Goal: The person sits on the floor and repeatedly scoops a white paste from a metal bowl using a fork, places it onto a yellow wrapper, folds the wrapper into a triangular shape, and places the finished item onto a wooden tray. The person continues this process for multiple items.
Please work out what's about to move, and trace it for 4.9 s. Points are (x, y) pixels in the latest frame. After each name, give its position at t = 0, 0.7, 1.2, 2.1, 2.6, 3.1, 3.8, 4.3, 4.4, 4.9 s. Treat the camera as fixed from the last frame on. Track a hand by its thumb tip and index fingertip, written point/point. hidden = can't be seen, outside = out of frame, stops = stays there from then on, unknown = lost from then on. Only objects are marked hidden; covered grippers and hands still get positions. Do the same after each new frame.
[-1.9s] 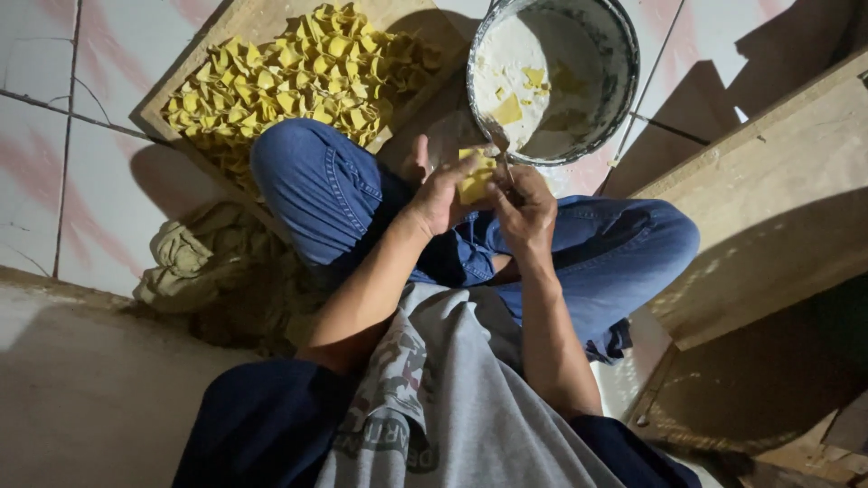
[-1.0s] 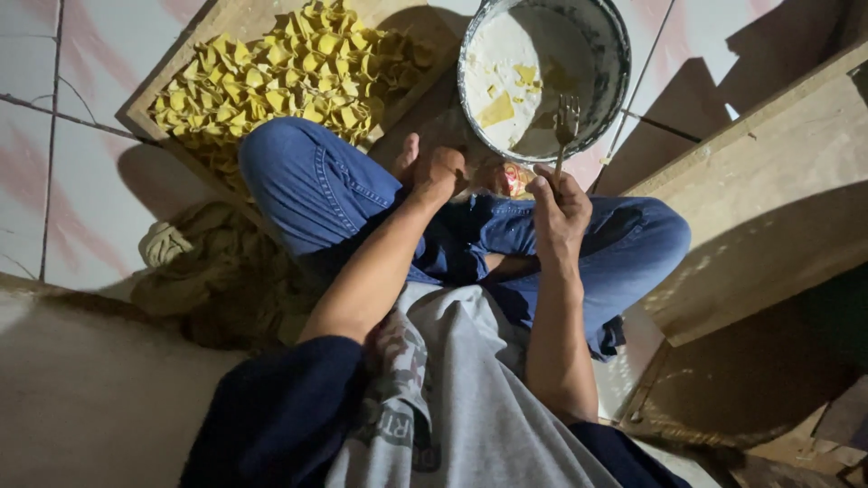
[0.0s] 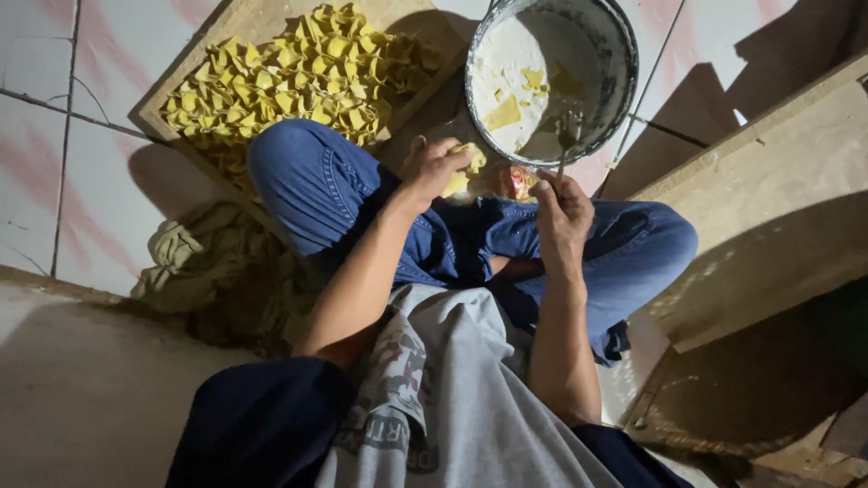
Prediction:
metal fork: (566, 145) (505, 131) (529, 149) (558, 142) (540, 116) (559, 95) (508, 164) (487, 174) hidden hidden
handful of yellow wrapper scraps: (462, 165) (474, 169) (447, 170) (478, 129) (497, 127) (515, 125) (489, 123) (467, 122) hidden hidden
left hand: (468, 157)/(462, 154) (475, 153)/(437, 134) (440, 138)/(433, 140) (468, 85)/(492, 95) (536, 100)/(537, 113) (511, 92)/(524, 117) (467, 70)/(469, 102) (475, 84)/(485, 79) (475, 84)/(486, 87) (456, 73)/(460, 109)
right hand: (541, 180)/(541, 170) (484, 175)/(491, 178) (531, 180)/(526, 170) (548, 182)/(544, 166) (524, 137)/(533, 154) (550, 147)/(542, 139) (530, 190)/(521, 177) (502, 193)/(498, 180) (501, 190)/(497, 176) (506, 186)/(491, 169)

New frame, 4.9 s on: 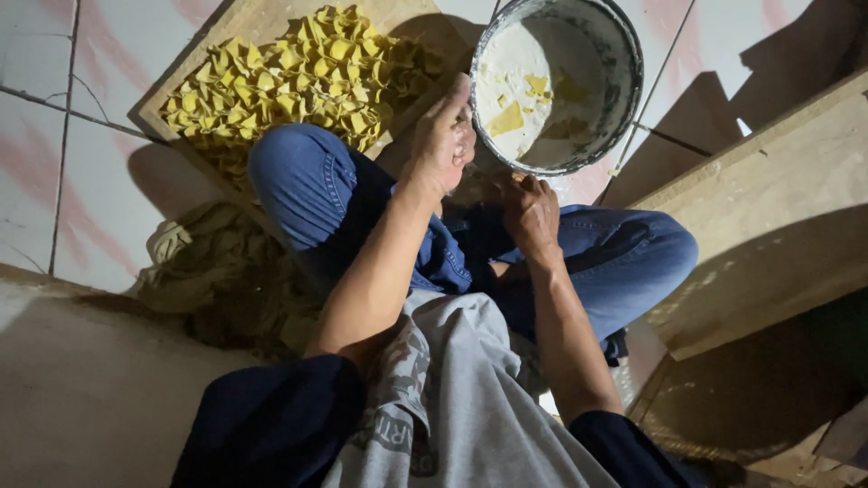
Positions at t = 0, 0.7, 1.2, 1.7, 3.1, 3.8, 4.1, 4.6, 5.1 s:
handful of yellow wrapper scraps: hidden hidden hidden hidden hidden hidden (572, 88) (562, 95) (586, 73)
left hand: (461, 83)/(464, 118) (515, 63)/(524, 60) (511, 64)/(544, 61) (522, 54)/(542, 61) (515, 58)/(548, 65) (497, 76)/(507, 85) (494, 90)/(501, 97) (494, 95)/(499, 101) (479, 93)/(491, 103)
right hand: (509, 194)/(494, 176) (550, 95)/(553, 62) (561, 92)/(544, 102) (535, 111)/(534, 84) (577, 94)/(567, 107) (584, 83)/(573, 108) (562, 99)/(572, 72) (581, 77)/(570, 87) (584, 63)/(578, 83)

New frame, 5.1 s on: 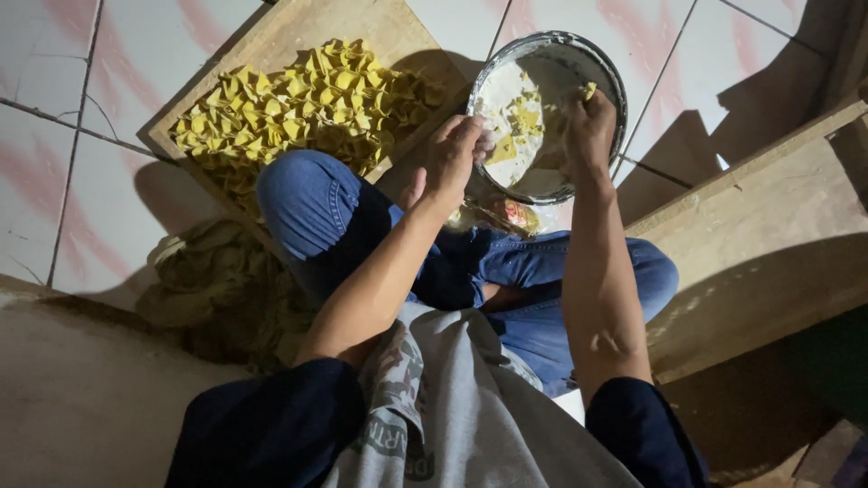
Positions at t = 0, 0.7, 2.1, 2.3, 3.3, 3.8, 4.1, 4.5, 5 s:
handful of yellow wrapper scraps: (575, 103) (569, 111) (551, 117) (541, 119) stops
left hand: (476, 118)/(487, 127) (460, 155)/(462, 160) (455, 181)/(450, 178) (463, 194)/(467, 186) (471, 92)/(486, 83) (543, 132)/(547, 124) (516, 122)/(522, 117) (509, 148)/(516, 143) (519, 141)/(527, 129)
right hand: (573, 93)/(568, 111) (593, 90)/(584, 109) (575, 121)/(586, 88) (582, 145)/(573, 128) (510, 167)/(499, 130) (572, 136)/(558, 151) (566, 122)/(565, 113) (567, 115)/(558, 144) (556, 129)/(561, 107)

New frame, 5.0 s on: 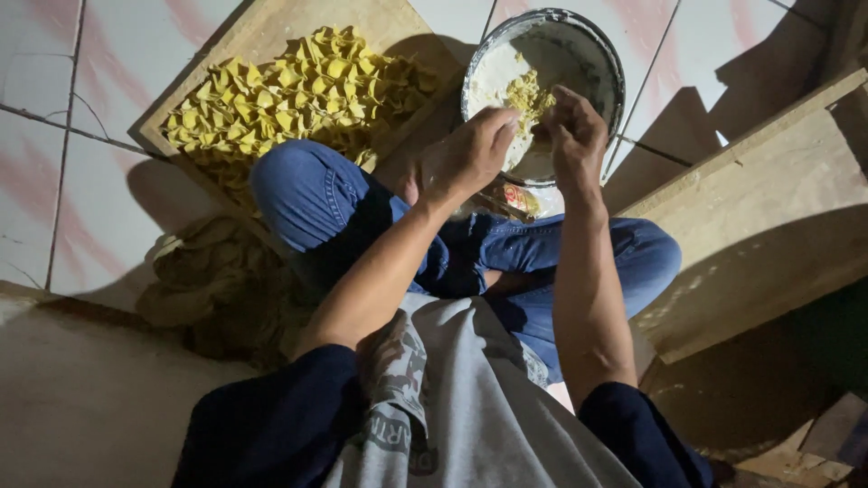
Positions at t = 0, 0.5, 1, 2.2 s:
left hand: (514, 125)/(522, 112) (555, 124)/(554, 114) (529, 83)/(536, 77) (470, 129)/(462, 120)
right hand: (551, 112)/(555, 89) (569, 102)/(565, 87) (548, 111)/(555, 105) (491, 205)/(491, 203)

